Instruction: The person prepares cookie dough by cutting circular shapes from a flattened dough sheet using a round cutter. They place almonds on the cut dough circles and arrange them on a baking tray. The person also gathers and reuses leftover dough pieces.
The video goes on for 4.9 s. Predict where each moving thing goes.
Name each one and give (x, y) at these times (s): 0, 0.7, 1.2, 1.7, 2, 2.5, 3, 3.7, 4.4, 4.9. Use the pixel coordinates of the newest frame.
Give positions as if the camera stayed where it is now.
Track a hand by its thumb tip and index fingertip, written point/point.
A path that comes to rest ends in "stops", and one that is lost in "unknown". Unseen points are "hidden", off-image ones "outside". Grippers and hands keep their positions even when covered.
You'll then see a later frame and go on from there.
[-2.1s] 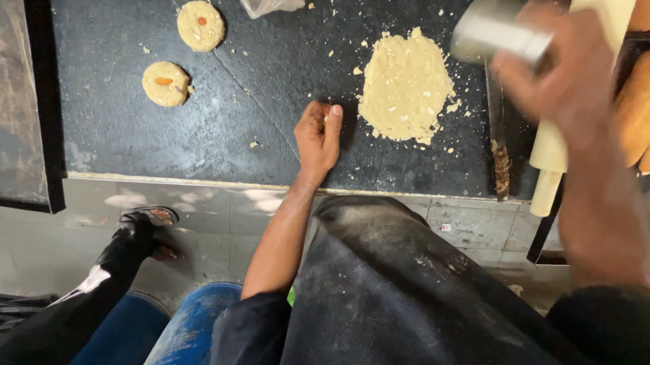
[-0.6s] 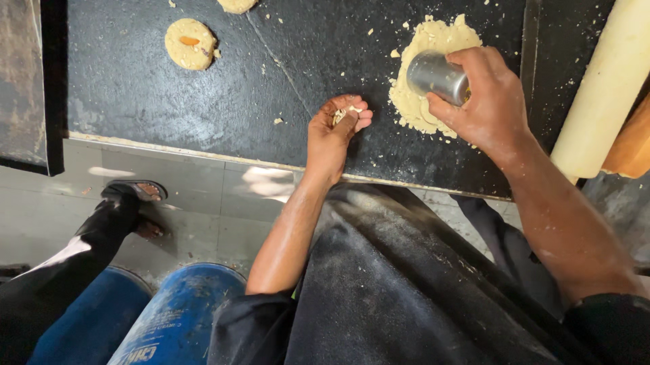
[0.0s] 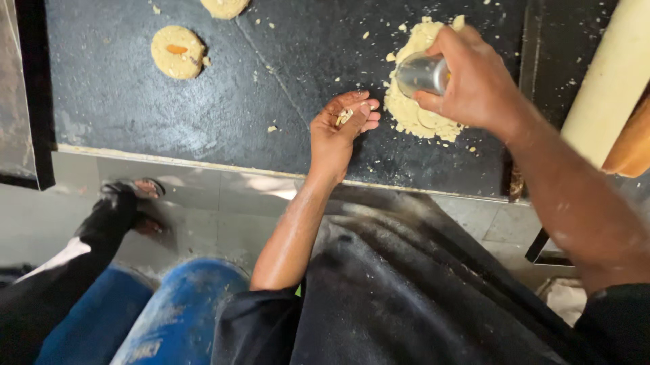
cylindrical metal cutter: (421, 75) (492, 69) (463, 68) outside stops
handful of chopped nuts: (344, 117) (343, 131) (352, 128) (352, 149) (367, 148) (378, 139) (390, 136) (379, 123) (360, 126) (357, 122)
left hand: (364, 109)/(366, 99) (366, 124)/(367, 119) (373, 123)/(376, 116) (373, 146)/(375, 143) (395, 146)/(394, 143) (375, 130)/(393, 118) (387, 122)/(405, 111) (389, 120)/(398, 111) (384, 122)/(383, 122) (379, 111)/(389, 116)
right hand: (413, 99)/(429, 54) (481, 86)/(515, 56) (458, 86)/(482, 43) (539, 33)/(606, 0) (407, 149)/(402, 140) (466, 69)/(468, 67) (455, 109)/(453, 93) (426, 104)/(427, 100) (428, 76)/(439, 74) (417, 98)/(418, 97)

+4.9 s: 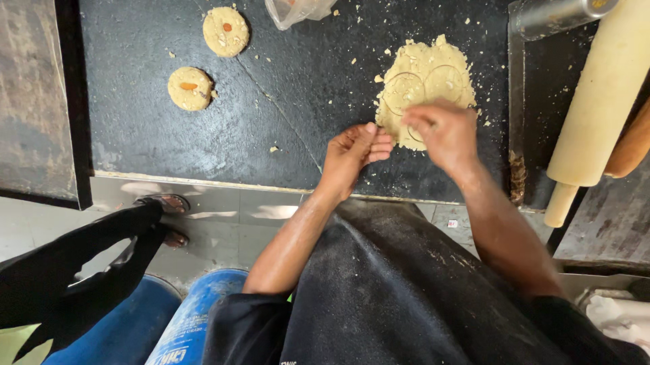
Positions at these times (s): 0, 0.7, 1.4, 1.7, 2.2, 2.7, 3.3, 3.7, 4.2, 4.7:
handful of chopped nuts: (350, 140) (346, 136) (355, 147) (296, 93) outside hidden hidden hidden hidden hidden
left hand: (370, 129)/(380, 134) (354, 135)/(363, 122) (353, 130)/(367, 125) (350, 94)/(358, 114) outside outside outside outside (381, 115)/(404, 125) (400, 163)/(409, 156)
right hand: (405, 116)/(406, 115) (452, 117)/(457, 109) (436, 118)/(449, 111) (445, 106)/(453, 103) (431, 116)/(434, 109) (370, 120)/(374, 113) (326, 12)/(337, 13) outside (399, 151)/(386, 137) (460, 151)/(459, 146)

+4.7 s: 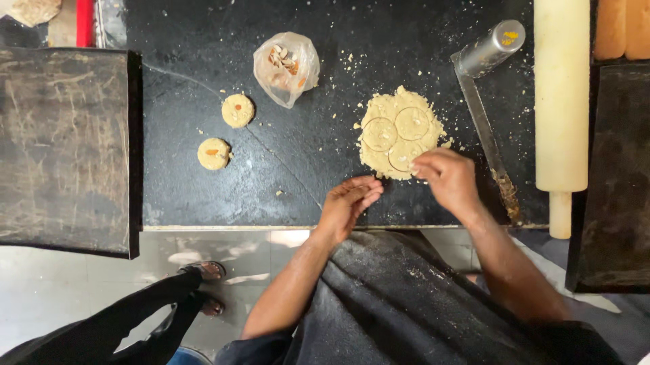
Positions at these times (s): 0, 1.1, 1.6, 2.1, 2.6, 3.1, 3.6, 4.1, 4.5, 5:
long palette knife: (485, 137) (485, 137) (485, 137) (485, 137) (485, 137) (491, 111) (497, 168) (435, 221) (428, 203) (436, 202)
left hand: (364, 186)/(373, 179) (344, 177)/(355, 169) (336, 168)/(352, 161) (374, 162)/(386, 153) (285, 103)/(282, 95) (310, 86)/(310, 66) (368, 150)/(364, 135) (371, 152)/(369, 138) (361, 157)/(360, 143) (379, 168)/(379, 149)
right hand: (415, 167)/(413, 163) (400, 137)/(399, 129) (379, 144)/(376, 138) (387, 165)/(380, 163) (417, 133)/(416, 130) (490, 145)/(508, 125) (497, 221)/(507, 189) (438, 264)/(441, 243) (428, 233)/(434, 215) (440, 233)/(444, 215)

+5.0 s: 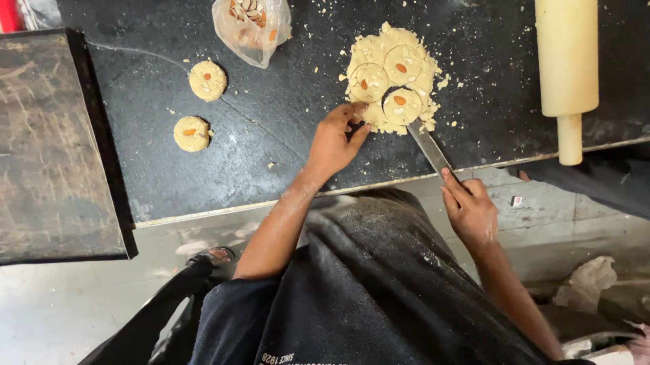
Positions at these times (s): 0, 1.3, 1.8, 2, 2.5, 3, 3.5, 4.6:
long palette knife: (434, 154) (392, 147) (352, 175) (375, 175) (399, 159) (399, 131) (391, 158) (326, 168)
round dough cookie: (402, 106) (156, 136) (57, 108) (59, 113) stops
round dough cookie: (368, 82) (368, 82) (368, 82) (368, 82) (368, 82) (366, 87) (352, 124) (72, 151)
almond: (399, 100) (154, 136) (111, 126) (93, 122) (49, 113) stops
almond: (364, 84) (364, 84) (364, 84) (364, 84) (364, 84) (360, 87) hidden (69, 154)
left hand: (368, 127)/(365, 106) (122, 131)/(148, 120) (27, 87)/(42, 101) (9, 96)/outside (279, 115)/(277, 95) (333, 99)/(341, 89) (348, 126)/(352, 109) (3, 147)/(21, 160)
right hand: (441, 185)/(443, 166) (418, 182)/(418, 168) (374, 217)/(376, 196) (387, 220)/(395, 202) (420, 202)/(419, 182) (418, 168)/(418, 148) (417, 186)/(414, 168) (349, 210)/(351, 195)

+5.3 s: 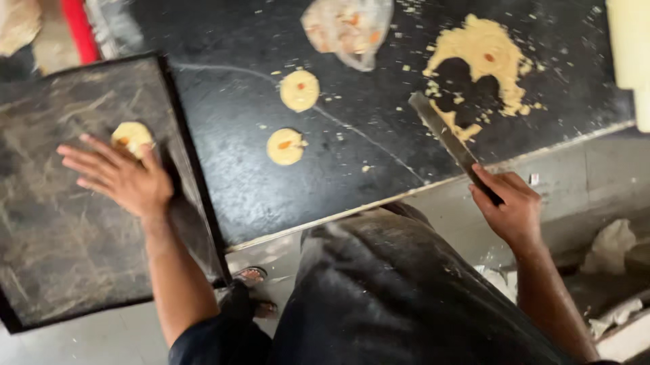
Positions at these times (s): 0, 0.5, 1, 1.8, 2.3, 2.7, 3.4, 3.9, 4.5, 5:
long palette knife: (453, 144) (501, 109) (525, 120) (472, 125) (462, 133) (575, 53) outside (557, 35) (601, 29) (601, 29)
sheet of cookie dough: (479, 59) (479, 59) (479, 59) (479, 59) (479, 59) (479, 59) (479, 59) (513, 95) (512, 85) (477, 74)
round dough cookie: (164, 189) (182, 192) stops
round dough cookie: (491, 55) (499, 47) (502, 75) (298, 164) (184, 259) (215, 240) stops
almond: (164, 193) (186, 196) stops
almond: (489, 58) (500, 49) (507, 78) (303, 167) (258, 207) (217, 242) stops
left hand: (145, 143)/(84, 140) (318, 130)/(288, 99) (474, 102)/(468, 85) (266, 165)/(291, 150) (150, 242)/(136, 251) (420, 115)/(390, 84) outside (526, 89)/(499, 58) (554, 56)/(543, 23) (492, 75)/(480, 52)
right hand: (473, 186)/(479, 165) (503, 154)/(515, 136) (536, 153)/(548, 134) (510, 157)/(512, 137) (495, 171)/(491, 152) (585, 109)/(589, 92) (586, 19)/outside (587, 87)/(579, 73) (515, 129)/(557, 53) (492, 72)/(492, 58)

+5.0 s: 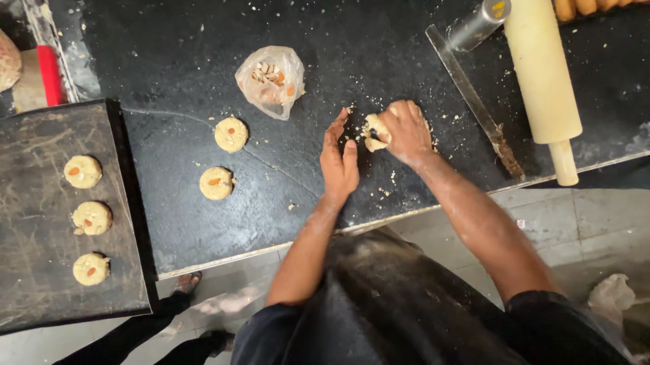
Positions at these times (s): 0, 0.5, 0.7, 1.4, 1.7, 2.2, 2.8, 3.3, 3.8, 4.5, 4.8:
sheet of cookie dough: (384, 132) (378, 134) (383, 124) (432, 135) (424, 115) (379, 149) (373, 131) (375, 146) (391, 148) stops
left hand: (349, 141)/(340, 120) (322, 142)/(323, 120) (319, 143)/(321, 123) (334, 144)/(329, 119) (377, 143)/(364, 119) (312, 167)/(302, 137) (321, 167)/(307, 138) (322, 163)/(308, 139) stops
right hand: (382, 134)/(380, 121) (366, 153)/(364, 121) (363, 121)/(371, 122) (416, 131)/(420, 137) (396, 110)/(401, 109) (359, 164)/(360, 159) (352, 138)/(362, 124) (359, 166)/(352, 152) (384, 122)/(385, 80) (352, 120)/(370, 75) (345, 130)/(361, 81)

